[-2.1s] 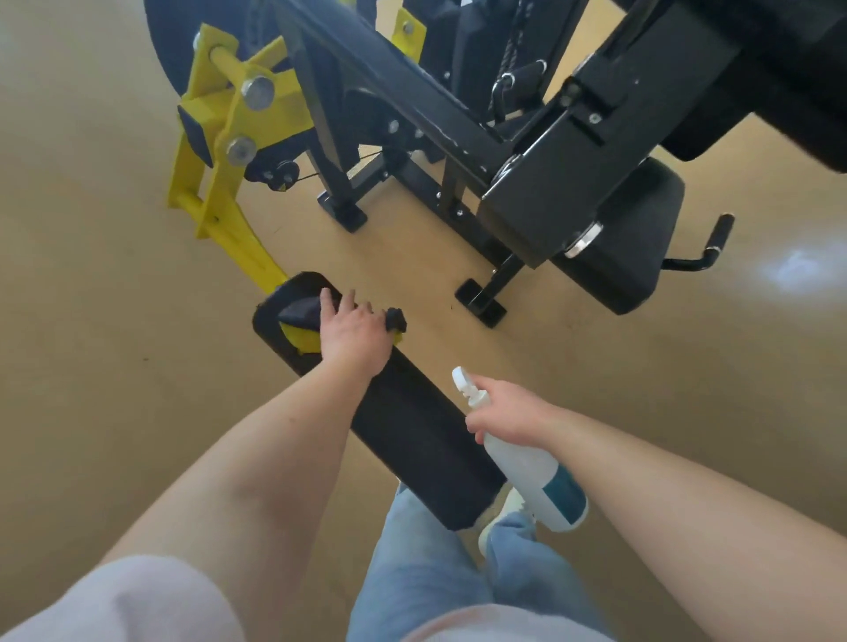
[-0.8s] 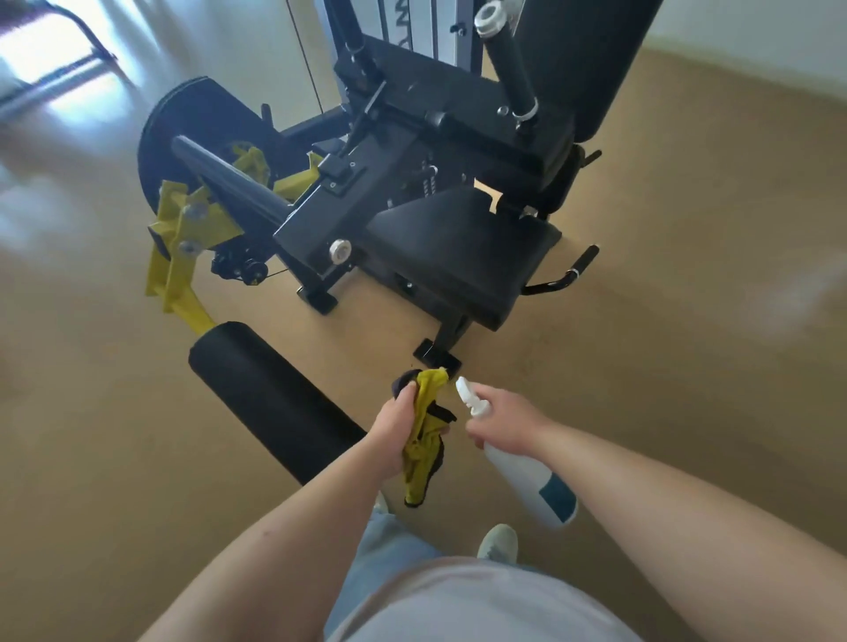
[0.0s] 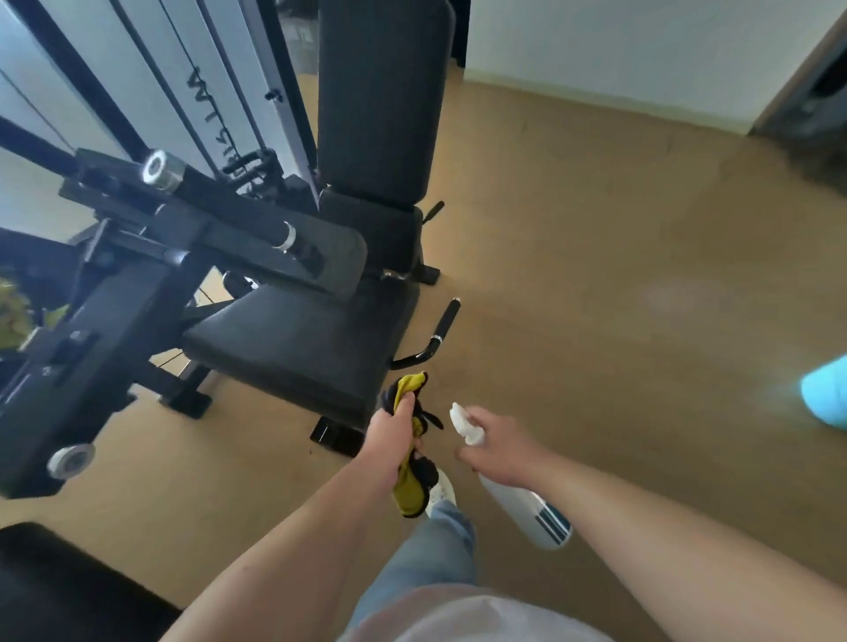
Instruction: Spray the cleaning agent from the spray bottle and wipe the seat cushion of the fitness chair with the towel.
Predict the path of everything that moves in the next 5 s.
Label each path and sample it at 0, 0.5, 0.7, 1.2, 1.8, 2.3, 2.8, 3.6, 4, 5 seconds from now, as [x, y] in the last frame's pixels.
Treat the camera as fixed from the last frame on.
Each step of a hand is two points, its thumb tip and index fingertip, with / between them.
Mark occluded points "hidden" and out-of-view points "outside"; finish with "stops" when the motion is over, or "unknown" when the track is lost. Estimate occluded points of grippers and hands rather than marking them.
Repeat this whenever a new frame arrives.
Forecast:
black and yellow towel: [413, 443] [443, 297] [438, 271] [426, 210] [364, 211] [335, 194] [299, 222] [286, 335] [270, 313] [297, 287]
white spray bottle with teal label: [516, 492] [516, 327] [506, 288] [502, 198] [442, 189] [401, 199] [364, 209] [341, 269] [310, 281] [347, 262]
left hand: [406, 392]/[415, 421] [431, 252]/[436, 294] [450, 258]/[440, 269] [426, 210]/[403, 201] [371, 212]/[337, 212] [339, 187]/[322, 196] [301, 203]/[283, 228] [315, 312]/[296, 311] [286, 317]/[275, 310] [314, 292]/[305, 284]
right hand: [463, 449]/[453, 418] [470, 301]/[456, 285] [463, 268]/[445, 255] [460, 196]/[447, 194] [404, 200]/[393, 204] [364, 219]/[355, 223] [331, 226]/[312, 237] [310, 286]/[291, 291] [277, 295]/[263, 298] [312, 260]/[317, 256]

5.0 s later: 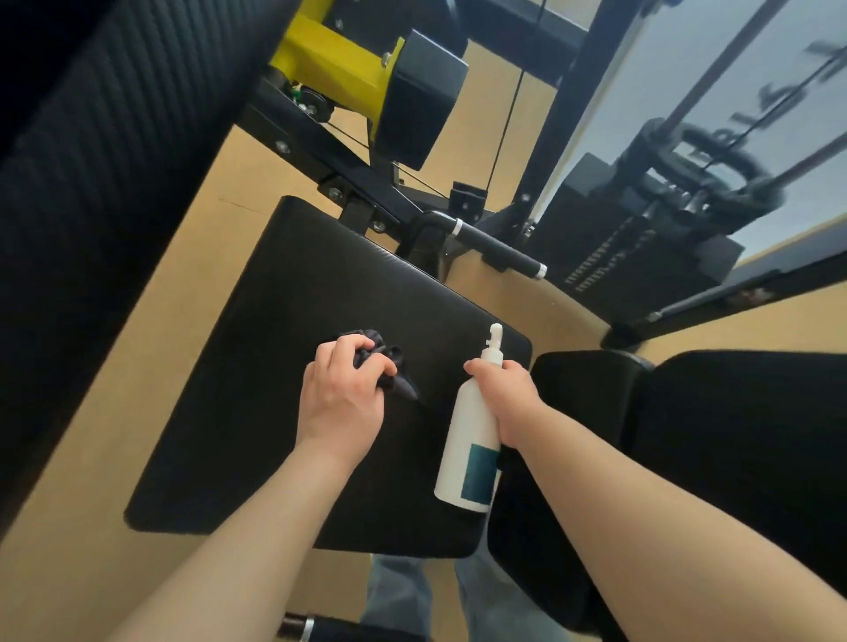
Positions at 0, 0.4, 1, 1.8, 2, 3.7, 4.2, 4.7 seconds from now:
black and yellow towel: [377, 357] [367, 360] [286, 366] [276, 435] [297, 443] hidden [294, 487] [363, 495]
white spray bottle with teal label: [472, 430] [463, 449] [364, 405] [381, 481] [411, 496] hidden [410, 589] [452, 633]
left hand: [371, 391]/[381, 373] [361, 396]/[372, 378] [295, 409]/[297, 386] [284, 483]/[293, 464] [299, 487]/[309, 468] unknown
right hand: [468, 362]/[483, 367] [452, 378]/[467, 384] [308, 348]/[331, 332] [323, 426]/[337, 408] [371, 424]/[391, 422] unknown

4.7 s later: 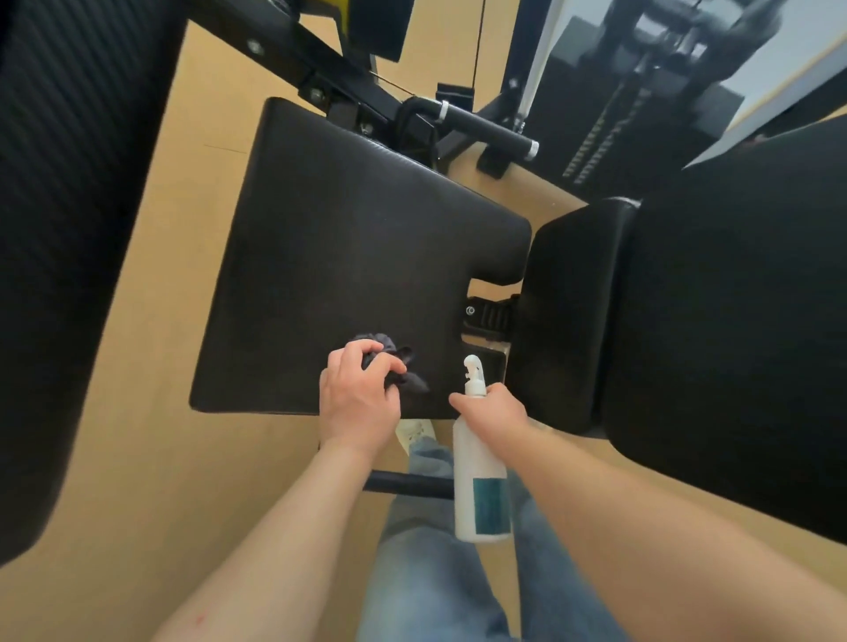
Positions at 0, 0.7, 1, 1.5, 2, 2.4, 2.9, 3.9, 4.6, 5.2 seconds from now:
black and yellow towel: [388, 357] [304, 415] [256, 438] [231, 466] [328, 401] [408, 365] [407, 309] [447, 225] [482, 217] [444, 193]
white spray bottle with teal label: [479, 463] [416, 463] [357, 450] [353, 473] [459, 488] [494, 476] [476, 404] [481, 325] [482, 319] [478, 276]
left hand: [387, 391]/[397, 374] [314, 450]/[320, 429] [279, 469]/[281, 451] [253, 500]/[255, 477] [335, 439]/[341, 418] [399, 389]/[400, 349] [424, 337]/[413, 305] [481, 278]/[493, 247] [495, 272]/[514, 249] [482, 230]/[499, 184]
right hand: [455, 393]/[477, 397] [353, 420]/[372, 411] [282, 426]/[304, 408] [272, 456]/[285, 431] [399, 442]/[413, 431] [452, 410]/[468, 414] [462, 335]/[474, 333] [487, 267]/[505, 258] [488, 264]/[508, 251] [477, 219]/[487, 201]

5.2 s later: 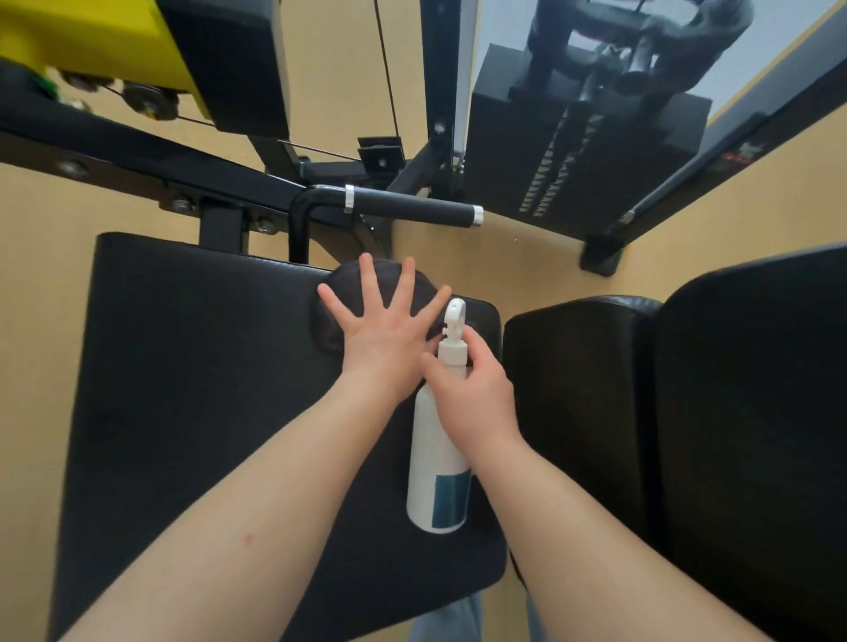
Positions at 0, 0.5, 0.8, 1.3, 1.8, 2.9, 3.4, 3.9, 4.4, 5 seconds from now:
black and yellow towel: [376, 302] [338, 327] [339, 298] [199, 248] [168, 339] [159, 261] [253, 301] [84, 357] [172, 427] [229, 328]
white spray bottle with teal label: [439, 437] [444, 396] [425, 387] [380, 370] [329, 361] [362, 397] [371, 376] [373, 475] [373, 520] [393, 466]
left hand: [436, 339]/[445, 277] [416, 358]/[402, 302] [402, 354]/[388, 297] [270, 252]/[220, 210] [251, 338]/[199, 297] [244, 233]/[191, 191] [335, 322]/[313, 265] [60, 373]/[100, 361] [260, 460]/[254, 416] [322, 334]/[288, 282]
right hand: [421, 350]/[429, 323] [409, 310]/[423, 305] [378, 302]/[388, 292] [313, 304]/[311, 278] [238, 312]/[233, 267] [289, 326]/[296, 301] [302, 304]/[300, 292] [286, 402]/[302, 401] [286, 444]/[300, 444] [322, 386]/[328, 381]

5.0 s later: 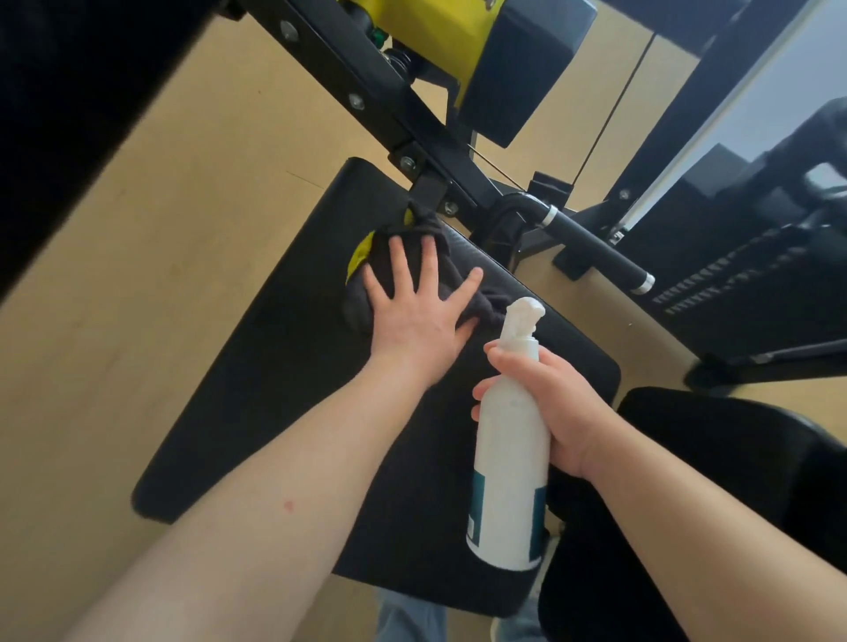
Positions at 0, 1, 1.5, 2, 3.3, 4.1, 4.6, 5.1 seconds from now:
black and yellow towel: [410, 271] [258, 384] [284, 335] [237, 437] [290, 331] [198, 439] [271, 448] [350, 402]
white spray bottle with teal label: [511, 450] [422, 515] [383, 491] [352, 583] [460, 457] [381, 609] [413, 641] [465, 590]
left hand: [479, 313]/[474, 258] [332, 421]/[298, 364] [301, 346]/[262, 299] [206, 457]/[195, 435] [352, 346]/[328, 290] [249, 424]/[200, 387] [341, 474]/[326, 418] [410, 445]/[393, 373]
right hand: [485, 353]/[483, 352] [370, 419]/[375, 391] [330, 408]/[334, 373] [280, 497]/[300, 488] [424, 365]/[429, 338] [320, 522]/[328, 492] [360, 531]/[372, 528] [433, 481]/[441, 478]

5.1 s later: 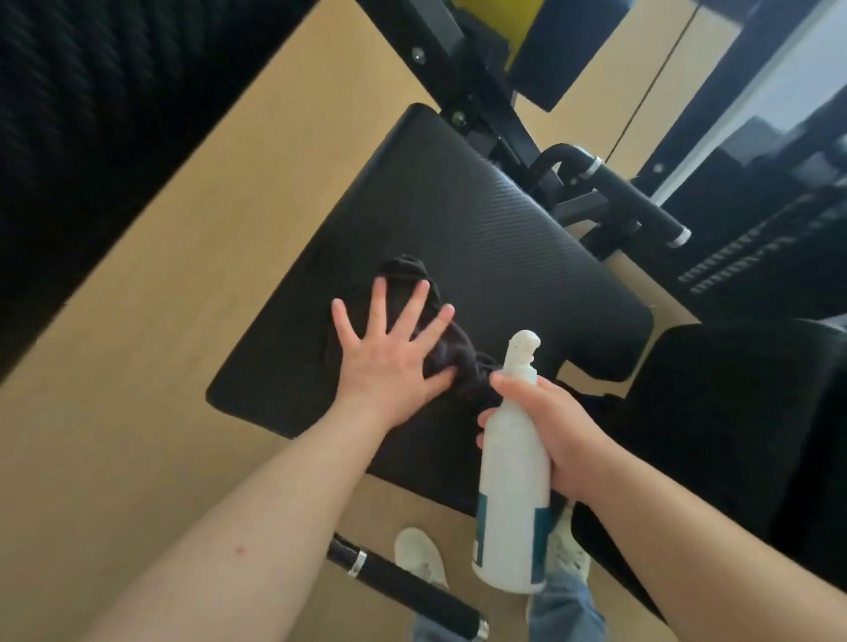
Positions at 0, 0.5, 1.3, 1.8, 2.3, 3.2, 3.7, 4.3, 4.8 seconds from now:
black and yellow towel: [404, 322] [476, 327] [536, 322] [470, 426] [467, 386] [384, 313] [497, 435] [372, 399] [383, 391]
white spray bottle with teal label: [513, 477] [522, 480] [534, 532] [543, 547] [525, 547] [424, 592] [526, 609] [455, 600] [478, 603]
left hand: [458, 363]/[444, 297] [529, 378]/[539, 337] [582, 368]/[586, 308] [505, 522]/[525, 464] [517, 457]/[519, 396] [376, 327]/[369, 291] [533, 524]/[554, 464] [378, 431]/[373, 370] [415, 445]/[403, 386]
right hand: [486, 380]/[490, 385] [531, 383]/[534, 385] [557, 437]/[559, 439] [563, 447]/[567, 443] [526, 438]/[540, 429] [399, 478]/[405, 484] [527, 495]/[521, 473] [447, 492]/[454, 466] [465, 502]/[473, 471]

